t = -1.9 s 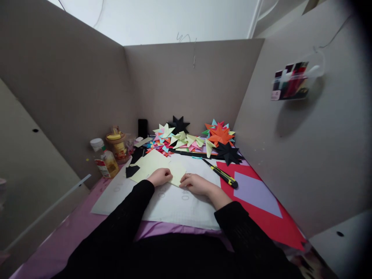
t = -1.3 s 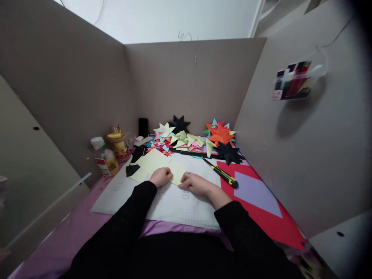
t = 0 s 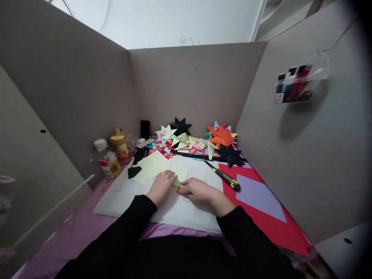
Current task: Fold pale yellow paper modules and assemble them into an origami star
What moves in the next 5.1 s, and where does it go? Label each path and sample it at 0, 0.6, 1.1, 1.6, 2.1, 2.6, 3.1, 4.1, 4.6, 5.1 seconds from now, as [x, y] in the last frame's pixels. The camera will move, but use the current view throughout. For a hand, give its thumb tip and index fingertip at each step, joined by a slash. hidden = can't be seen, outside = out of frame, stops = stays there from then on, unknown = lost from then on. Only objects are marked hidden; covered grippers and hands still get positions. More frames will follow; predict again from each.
left hand: [174, 184]/[178, 178] [168, 189]/[169, 183] [178, 198]/[181, 186] [178, 200]/[175, 182] [175, 179]/[179, 177] [171, 168]/[171, 168] [167, 173]/[167, 172] [162, 165]/[161, 163] [169, 173]/[169, 168] [167, 174]/[167, 172]

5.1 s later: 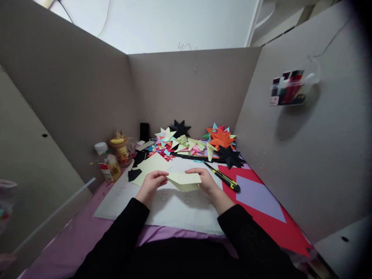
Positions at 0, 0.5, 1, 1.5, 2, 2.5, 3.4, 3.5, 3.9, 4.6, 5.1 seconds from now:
pale yellow folded paper module: [184, 181] [183, 180] [176, 180] [179, 184] [180, 185] [180, 190] [178, 159] [180, 153] [180, 147] stops
left hand: [168, 177]/[168, 175] [158, 170]/[158, 169] [166, 167]/[168, 169] [178, 177]/[179, 175] [180, 177]/[181, 177] [180, 173]/[181, 176] [179, 140]/[177, 146] [180, 137]/[179, 143] stops
right hand: [189, 176]/[186, 173] [191, 178]/[187, 176] [192, 183]/[181, 181] [185, 179]/[183, 175] [186, 180]/[185, 177] [185, 174]/[184, 175] [180, 141]/[182, 144] [181, 137]/[183, 140] [181, 134]/[183, 139] stops

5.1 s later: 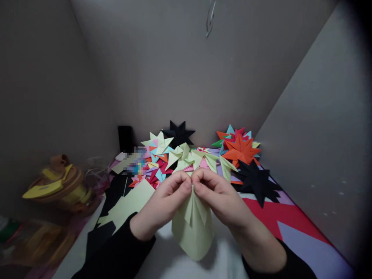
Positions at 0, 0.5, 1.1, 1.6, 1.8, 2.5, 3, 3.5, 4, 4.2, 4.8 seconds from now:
pale yellow folded paper module: [193, 225] [193, 225] [194, 226] [193, 227] [193, 227] [193, 227] [193, 225] [185, 222] [193, 225] [189, 221] [195, 178]
left hand: [192, 181]/[188, 193] [193, 182]/[189, 192] [194, 181]/[189, 193] [195, 181]/[189, 192] [195, 181]/[190, 193] [196, 180]/[190, 193] [196, 181]/[190, 193] [189, 177]/[187, 182] [191, 181]/[187, 182] [193, 182]/[189, 175] [189, 186]/[194, 179]
right hand: [193, 183]/[196, 189] [192, 183]/[197, 190] [194, 181]/[197, 191] [194, 181]/[197, 190] [193, 181]/[196, 190] [194, 180]/[197, 190] [194, 179]/[197, 189] [190, 182]/[192, 187] [189, 184]/[191, 186] [189, 185]/[187, 179] [202, 175]/[201, 177]

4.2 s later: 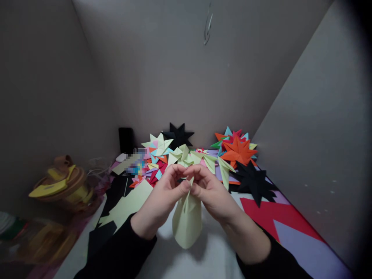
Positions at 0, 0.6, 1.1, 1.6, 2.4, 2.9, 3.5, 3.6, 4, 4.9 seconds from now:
pale yellow folded paper module: [188, 217] [194, 177] [198, 178] [189, 187] [180, 201] [174, 180] [186, 196] [183, 200] [196, 203] [193, 210]
left hand: [192, 181]/[188, 174] [189, 185]/[193, 179] [186, 180]/[189, 180] [185, 179]/[186, 175] [185, 177]/[186, 181] [160, 158]/[163, 164] [188, 179]/[183, 164] [185, 179]/[182, 168] [181, 181]/[177, 181] [178, 229]/[175, 241]
right hand: [188, 184]/[187, 179] [201, 175]/[200, 177] [211, 168]/[211, 172] [199, 171]/[199, 177] [186, 181]/[187, 191] [198, 172]/[193, 175] [189, 182]/[185, 182] [190, 182]/[186, 181] [199, 174]/[195, 169] [197, 234]/[190, 231]

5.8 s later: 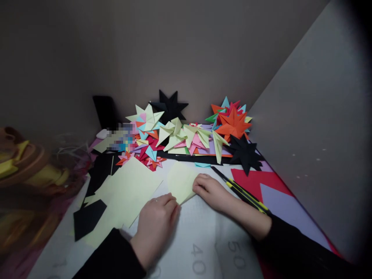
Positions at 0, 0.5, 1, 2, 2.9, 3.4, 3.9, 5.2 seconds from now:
pale yellow folded paper module: [183, 182] [180, 182] [179, 182] [179, 180] [183, 182] [182, 187] [177, 194] [179, 191]
left hand: [177, 206]/[177, 208] [172, 201]/[173, 210] [171, 203]/[171, 211] [175, 217]/[183, 202] [167, 227]/[167, 224] [166, 207]/[167, 204] [174, 209]/[173, 212] [176, 187]/[172, 193]
right hand: [194, 186]/[194, 193] [189, 179]/[192, 184] [189, 178]/[193, 181] [187, 193]/[183, 183] [188, 222]/[183, 196] [192, 216]/[184, 197] [205, 224]/[187, 214] [206, 220]/[189, 217]

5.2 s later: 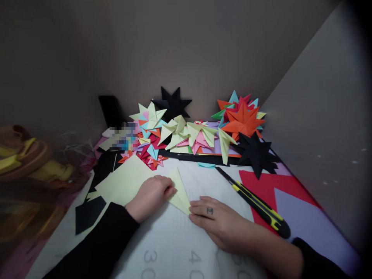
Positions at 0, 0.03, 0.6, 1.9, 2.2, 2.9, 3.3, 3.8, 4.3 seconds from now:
pale yellow folded paper module: [178, 191] [178, 191] [179, 191] [178, 191] [179, 191] [174, 190] [172, 191] [173, 192] [171, 188]
left hand: [175, 188]/[171, 193] [175, 188]/[171, 193] [173, 187]/[170, 192] [173, 187]/[170, 191] [172, 186]/[169, 191] [149, 179]/[153, 172] [190, 248]/[201, 226] [164, 214]/[153, 188] [191, 251]/[188, 201]
right hand: [206, 225]/[188, 219] [206, 226]/[188, 220] [207, 227]/[192, 222] [208, 231]/[192, 227] [207, 233]/[187, 221] [205, 236]/[187, 227] [203, 238]/[194, 234] [205, 236]/[188, 230] [202, 236]/[187, 229]

